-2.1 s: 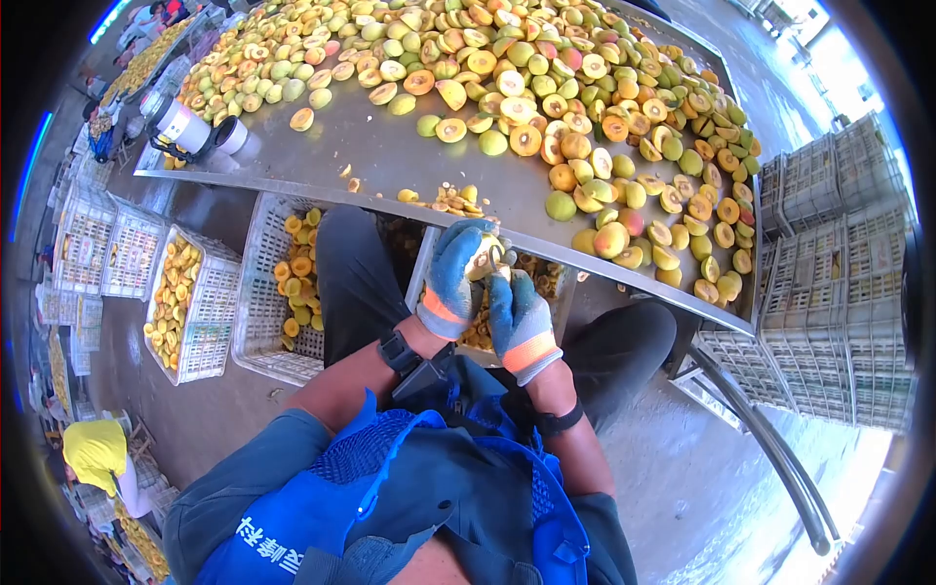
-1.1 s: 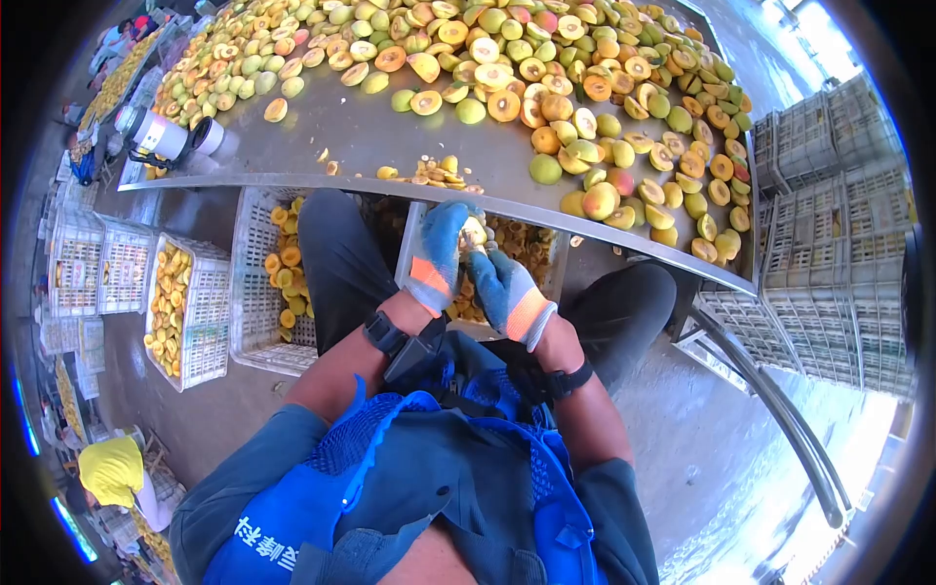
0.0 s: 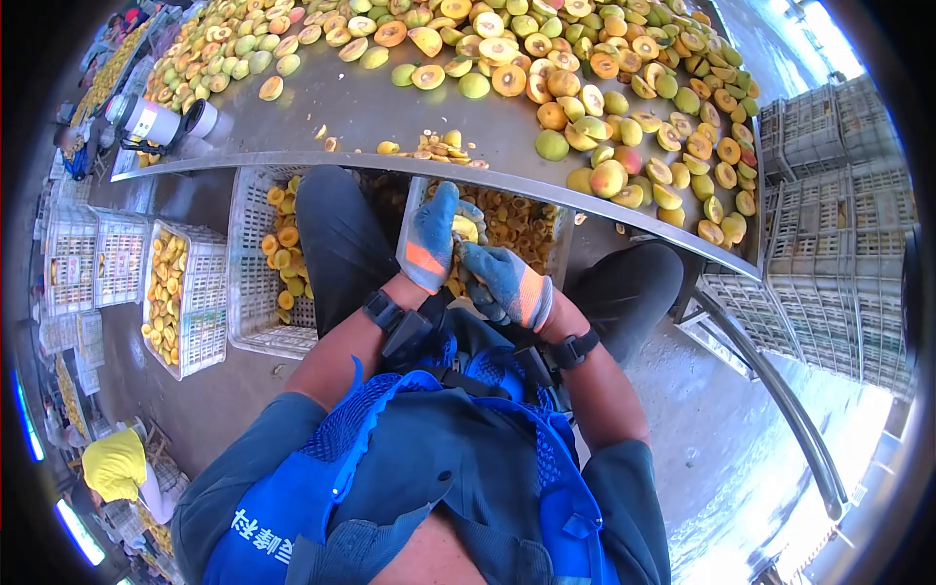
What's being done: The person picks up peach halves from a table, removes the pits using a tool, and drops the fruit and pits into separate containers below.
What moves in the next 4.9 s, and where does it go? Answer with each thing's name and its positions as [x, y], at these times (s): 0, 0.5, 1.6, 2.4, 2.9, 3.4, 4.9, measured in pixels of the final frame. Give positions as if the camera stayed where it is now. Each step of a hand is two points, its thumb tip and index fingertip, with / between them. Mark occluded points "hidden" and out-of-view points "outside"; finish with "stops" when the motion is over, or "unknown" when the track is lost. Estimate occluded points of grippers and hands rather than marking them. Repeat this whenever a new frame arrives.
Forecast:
metal pitting tool: [461, 246] [461, 250] [469, 274] [540, 224] [495, 197] [486, 214] [470, 221]
yellow peach half: [464, 228] [466, 234] [265, 189] hidden hidden hidden hidden
green-skinned peach half: [551, 145] [551, 145] [551, 145] [524, 132] [474, 181] [470, 200] [464, 204]
left hand: [446, 185]/[473, 213] [451, 193]/[476, 223] [271, 171]/[257, 162] [507, 114]/[533, 117] [447, 165]/[473, 150] [452, 174]/[482, 172] [444, 181]/[472, 182]
right hand: [468, 245]/[463, 280] [467, 252]/[462, 286] [462, 279]/[482, 282] [529, 242]/[525, 235] [491, 208]/[497, 216] [480, 223]/[483, 226] [469, 226]/[458, 248]

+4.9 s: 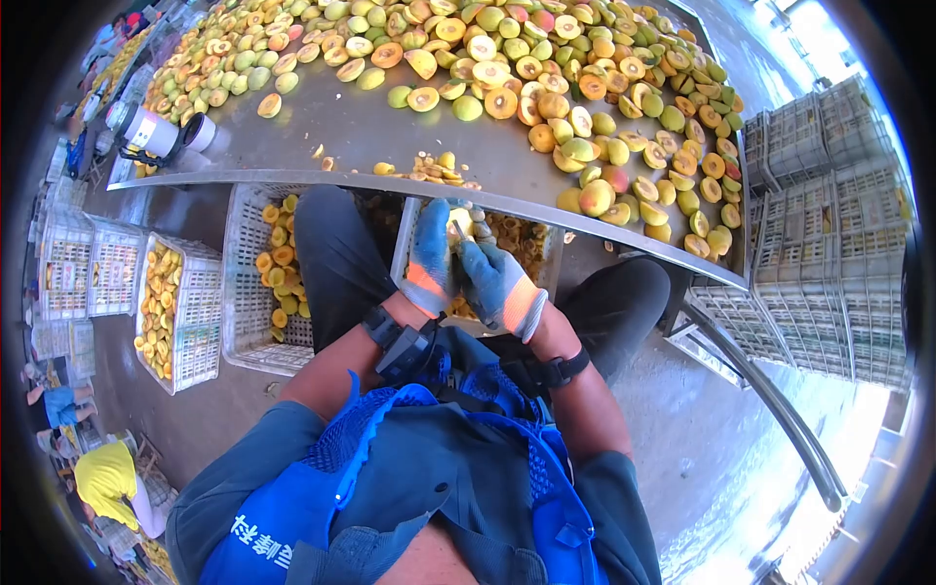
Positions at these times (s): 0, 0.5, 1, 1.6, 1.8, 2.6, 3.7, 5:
metal pitting tool: [465, 240] [447, 255] [440, 260] [448, 266] [448, 270] [469, 263] [498, 256] [468, 214]
green-skinned peach half: [459, 224] [448, 241] [437, 247] [446, 247] [448, 247] hidden hidden hidden
pale yellow peach half: [491, 72] [491, 72] [491, 72] [491, 72] [491, 72] [491, 72] [491, 72] [446, 199]
left hand: [440, 202]/[467, 203] [434, 204]/[452, 221] [429, 211]/[448, 227] [428, 210]/[456, 225] [431, 208]/[460, 226] [457, 258]/[464, 238] [492, 151]/[494, 144] [417, 184]/[447, 166]
right hand: [464, 245]/[454, 267] [449, 255]/[440, 284] [446, 259]/[439, 290] [463, 258]/[449, 291] [469, 261]/[455, 291] [466, 277]/[470, 271] [495, 261]/[503, 270] [467, 228]/[471, 228]

